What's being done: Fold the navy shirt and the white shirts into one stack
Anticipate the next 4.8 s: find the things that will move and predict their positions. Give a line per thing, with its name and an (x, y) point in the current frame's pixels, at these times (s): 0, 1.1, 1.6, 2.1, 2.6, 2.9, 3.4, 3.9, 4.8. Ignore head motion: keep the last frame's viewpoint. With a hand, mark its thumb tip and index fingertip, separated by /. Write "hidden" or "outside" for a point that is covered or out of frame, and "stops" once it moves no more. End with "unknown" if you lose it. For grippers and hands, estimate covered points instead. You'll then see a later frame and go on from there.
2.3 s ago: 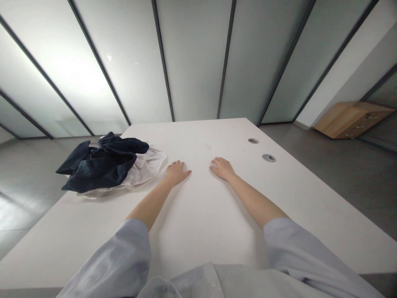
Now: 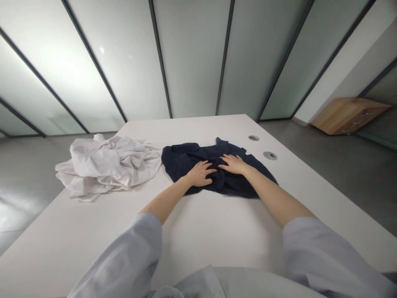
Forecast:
navy short-sleeved shirt: (215, 167) (207, 166) (205, 166) (202, 168) (201, 169) (204, 169) (204, 168) (200, 162) (199, 153)
left hand: (211, 180)/(217, 172) (190, 154)/(181, 146) (193, 161)/(190, 155) (189, 165)/(182, 158) (185, 165)/(178, 159) (184, 163)/(177, 159) (185, 162)/(179, 157) (184, 156)/(179, 154) (190, 159)/(183, 153)
right hand: (219, 167)/(219, 160) (214, 164)/(222, 158) (214, 163)/(215, 156) (214, 163)/(217, 155) (222, 161)/(228, 156) (238, 155)/(237, 156) (232, 146)/(230, 147) (212, 163)/(214, 160) (219, 152)/(219, 150)

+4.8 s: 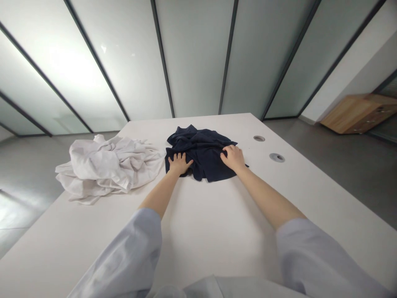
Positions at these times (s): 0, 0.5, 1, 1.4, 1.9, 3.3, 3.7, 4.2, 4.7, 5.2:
navy short-sleeved shirt: (201, 154) (201, 155) (205, 161) (203, 163) (203, 164) (207, 175) (208, 179) (209, 179) (205, 182) (209, 193)
left hand: (191, 160)/(184, 153) (186, 165)/(182, 159) (183, 165)/(179, 162) (188, 171)/(184, 162) (189, 171)/(185, 162) (193, 178)/(185, 166) (194, 169)/(189, 159) (193, 171)/(187, 161) (196, 165)/(190, 156) (196, 171)/(193, 161)
right hand: (221, 153)/(222, 151) (231, 161)/(231, 163) (241, 161)/(240, 157) (227, 166)/(227, 158) (232, 162)/(227, 160) (229, 177)/(225, 167) (228, 161)/(223, 158) (229, 164)/(229, 159) (212, 159)/(215, 152) (218, 169)/(222, 162)

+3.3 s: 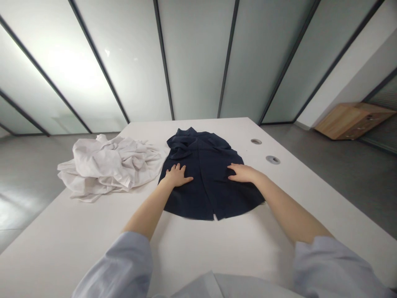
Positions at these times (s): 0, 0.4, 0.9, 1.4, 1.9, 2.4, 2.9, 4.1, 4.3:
navy short-sleeved shirt: (206, 176) (207, 180) (208, 180) (204, 183) (208, 194) (207, 196) (207, 202) stops
left hand: (192, 178)/(185, 167) (193, 170)/(189, 161) (193, 171)/(187, 162) (196, 166)/(190, 157) (196, 172)/(193, 162) (197, 176)/(193, 166) (200, 164)/(195, 156) (198, 164)/(191, 154) (195, 162)/(190, 154)
right hand: (228, 178)/(224, 169) (226, 163)/(222, 160) (228, 166)/(228, 161) (212, 161)/(215, 154) (217, 171)/(221, 164) (211, 156)/(213, 153) (207, 170)/(213, 161) (246, 151)/(249, 146) (252, 152)/(254, 146)

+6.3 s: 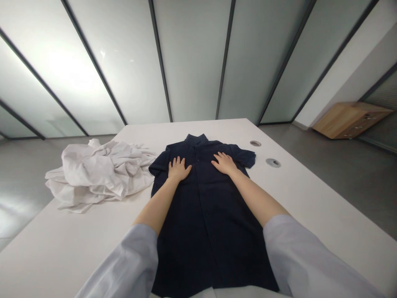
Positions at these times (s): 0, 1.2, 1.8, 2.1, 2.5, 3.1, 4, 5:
left hand: (190, 165)/(184, 159) (189, 170)/(187, 164) (190, 170)/(187, 164) (190, 170)/(187, 164) (190, 170)/(187, 164) (191, 170)/(187, 162) (186, 169)/(186, 167) (148, 152)/(148, 151)
right hand: (212, 161)/(214, 155) (250, 155)/(251, 152) (229, 154)/(228, 146) (222, 155)/(222, 149) (216, 161)/(218, 154) (212, 163)/(216, 155) (207, 166)/(207, 161) (207, 166)/(207, 161)

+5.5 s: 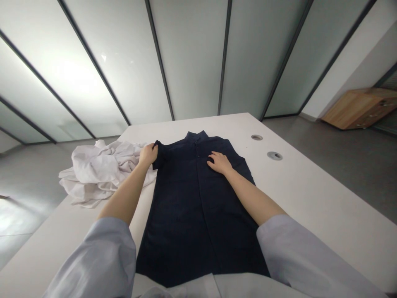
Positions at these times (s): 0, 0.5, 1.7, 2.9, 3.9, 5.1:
navy short-sleeved shirt: (202, 203) (203, 203) (207, 205) stops
left hand: (158, 146)/(158, 150) (179, 156)/(179, 153) (180, 159)/(178, 153) (187, 169)/(184, 161) (183, 154)/(183, 151) (185, 151)/(180, 145)
right hand: (208, 162)/(208, 157) (208, 162)/(208, 157) (217, 156)/(217, 150) (214, 165)/(215, 158) (216, 151)/(214, 149) (208, 148)/(213, 143)

